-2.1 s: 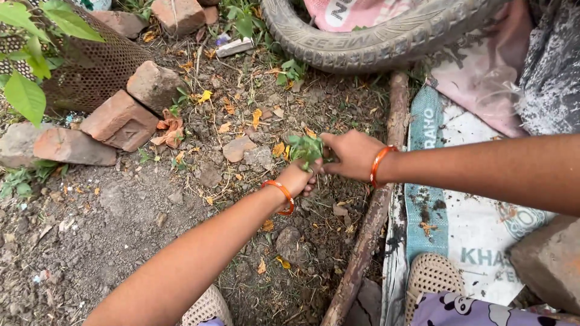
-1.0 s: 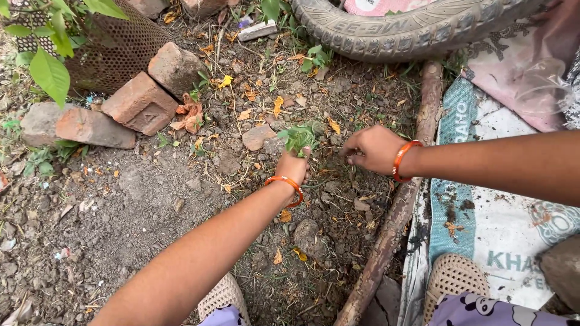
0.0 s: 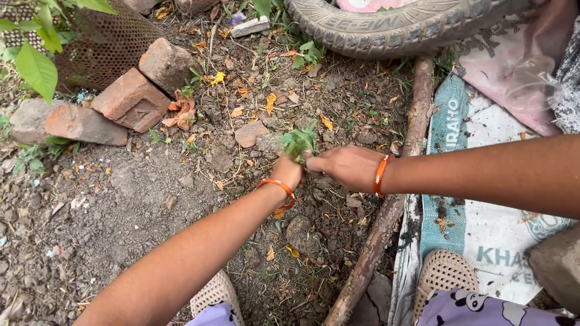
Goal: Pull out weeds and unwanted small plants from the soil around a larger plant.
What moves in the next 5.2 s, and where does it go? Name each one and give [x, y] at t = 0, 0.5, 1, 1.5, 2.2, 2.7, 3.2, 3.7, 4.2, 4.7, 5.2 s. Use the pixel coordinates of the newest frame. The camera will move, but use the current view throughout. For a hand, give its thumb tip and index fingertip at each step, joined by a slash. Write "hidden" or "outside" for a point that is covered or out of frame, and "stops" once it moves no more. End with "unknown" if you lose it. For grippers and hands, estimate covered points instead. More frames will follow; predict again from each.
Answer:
bunch of green weeds: [298, 143] [298, 130] [302, 140] [301, 141] [302, 137] [307, 136] [308, 139] [309, 145] [277, 117] [266, 118] [294, 117]
left hand: [307, 151]/[309, 153] [318, 146]/[316, 157] [311, 154]/[312, 166] [312, 152]/[311, 163] [311, 148]/[313, 158] [317, 147]/[318, 156] [318, 149]/[319, 160] [322, 164]/[326, 171] [286, 132]/[291, 143] [278, 132]/[283, 140] [304, 132]/[309, 139]
right hand: [339, 169]/[316, 170] [318, 150]/[308, 129] [377, 179]/[382, 176] [371, 155]/[372, 153] [353, 152]/[353, 147] [352, 162]/[361, 154] [355, 160]/[356, 158] [331, 173]/[330, 169] [349, 112]/[352, 108] [347, 131]/[336, 120] [346, 126]/[353, 120]

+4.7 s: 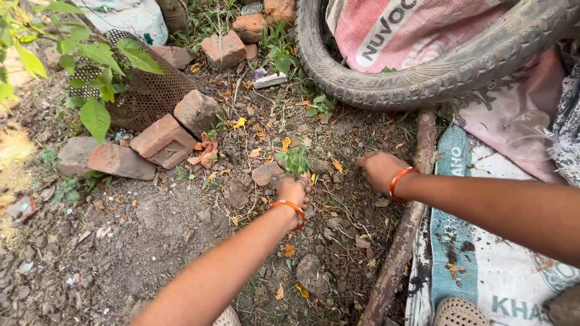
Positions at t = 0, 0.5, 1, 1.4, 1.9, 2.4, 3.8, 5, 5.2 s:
bunch of green weeds: [295, 161] [320, 162] [316, 156] [241, 150] [210, 176] [181, 164] [190, 159] [171, 136] [159, 133]
left hand: [305, 175]/[309, 182] [329, 175]/[333, 183] [324, 170]/[328, 179] [257, 166]/[259, 171] [226, 179]/[230, 186] [197, 171]/[199, 170] [200, 162]/[206, 166] [171, 153]/[179, 148] [159, 153]/[169, 151]
right hand: [369, 177]/[359, 166] [368, 172]/[375, 167] [380, 172]/[388, 167] [263, 173]/[267, 161] [228, 177]/[222, 176] [230, 135]/[226, 123] [199, 159]/[202, 157] [183, 146]/[192, 142] [204, 144]/[200, 142]

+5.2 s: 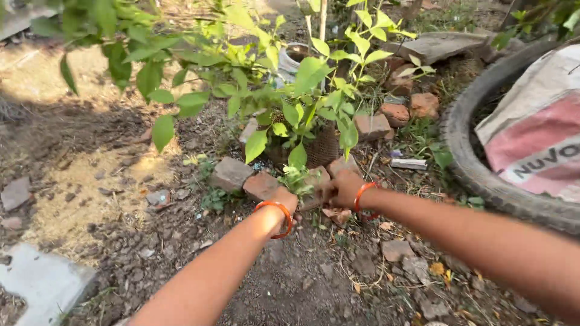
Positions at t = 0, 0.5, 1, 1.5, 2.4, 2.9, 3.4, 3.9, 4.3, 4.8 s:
bunch of green weeds: [295, 181] [299, 189] [300, 199] [315, 186] [311, 188] [312, 190] [309, 193] stops
crumpled orange scrap: [338, 216] [338, 216] [338, 216] [338, 216] [338, 216] [338, 216] [349, 189] [317, 241] [308, 235] [308, 235]
left hand: [290, 199]/[296, 199] [300, 200]/[300, 203] [302, 205]/[301, 212] [320, 194]/[322, 197] [311, 196]/[316, 196] [313, 200]/[316, 199] [308, 203]/[312, 202] [301, 203]/[306, 201] stops
right hand: [332, 204]/[326, 201] [326, 215]/[324, 211] [328, 219]/[328, 216] [324, 199]/[322, 195] [344, 195]/[352, 184] [345, 193]/[352, 187] [357, 191]/[358, 189] [333, 237]/[332, 230] [358, 193]/[355, 188] [354, 197]/[355, 188]

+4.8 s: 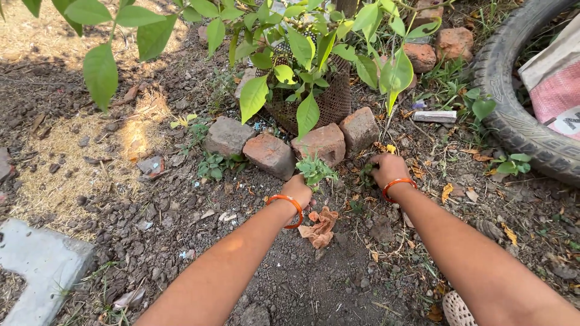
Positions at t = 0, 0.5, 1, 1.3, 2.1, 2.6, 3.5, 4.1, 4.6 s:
bunch of green weeds: [315, 171] [320, 149] [315, 154] [309, 159] [316, 162] [308, 168] [333, 173] [345, 164] [336, 160]
left hand: [307, 185]/[314, 182] [328, 158]/[335, 161] [317, 168]/[322, 169] [309, 176]/[316, 171] [312, 177]/[319, 177] [306, 178]/[311, 184] [337, 185]/[340, 182] [351, 173]/[344, 177] [340, 170]/[333, 177]
right hand: [370, 172]/[371, 161] [352, 164]/[351, 164] [356, 171]/[356, 165] [359, 165]/[358, 160] [336, 187]/[347, 180] [358, 205]/[361, 202] [348, 194]/[354, 188] [350, 180]/[357, 176] [374, 157]/[371, 153]

